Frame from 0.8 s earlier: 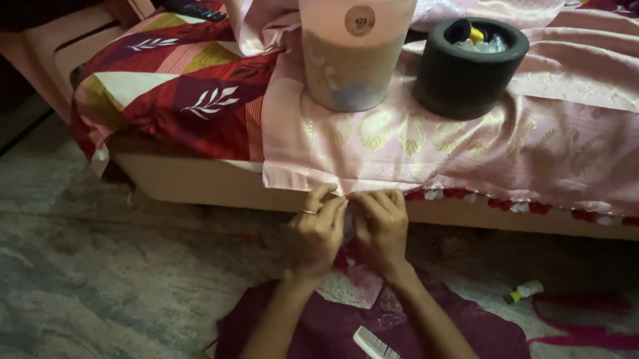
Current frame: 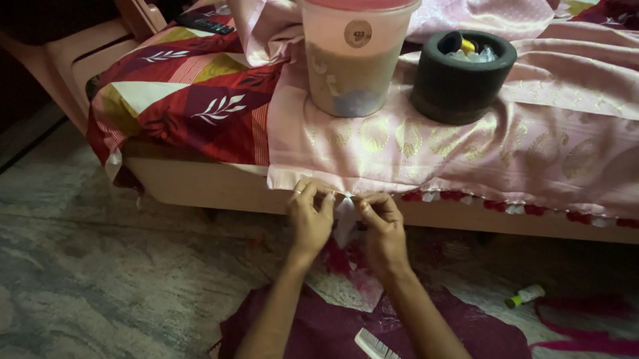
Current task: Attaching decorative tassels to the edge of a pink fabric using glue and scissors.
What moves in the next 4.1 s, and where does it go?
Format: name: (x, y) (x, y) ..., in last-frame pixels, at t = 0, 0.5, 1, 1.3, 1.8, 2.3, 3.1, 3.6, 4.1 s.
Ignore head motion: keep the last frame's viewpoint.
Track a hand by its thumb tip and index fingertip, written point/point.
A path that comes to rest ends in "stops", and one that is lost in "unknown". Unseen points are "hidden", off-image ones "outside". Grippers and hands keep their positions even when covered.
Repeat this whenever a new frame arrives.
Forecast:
left hand: (334, 195)/(334, 195) (339, 195)/(347, 204) (346, 200)/(343, 194) (343, 200)/(342, 198) (353, 198)/(362, 204) (353, 194)/(353, 210) (331, 197)/(333, 190) (342, 190)/(349, 195) (354, 195)/(352, 208)
right hand: (363, 205)/(366, 203) (372, 192)/(370, 191) (365, 197)/(365, 197) (368, 199)/(368, 195) (367, 200)/(370, 194) (364, 198)/(366, 196) (362, 199)/(364, 196) (367, 195)/(369, 190) (360, 199)/(362, 196)

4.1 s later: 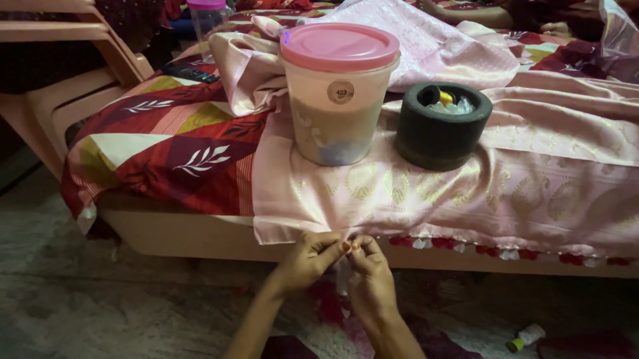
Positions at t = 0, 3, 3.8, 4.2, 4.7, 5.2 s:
white tassel thread bundle: (342, 275) hidden (336, 271) (332, 282) (328, 293) (326, 295)
large black-handled scissors: hidden hidden (440, 323) (444, 320) (425, 289) (405, 283)
left hand: (346, 247)/(345, 260) (319, 258)/(327, 266) (333, 251)/(335, 249) (335, 257)/(342, 261) (331, 271)/(341, 273) (328, 271)/(333, 282)

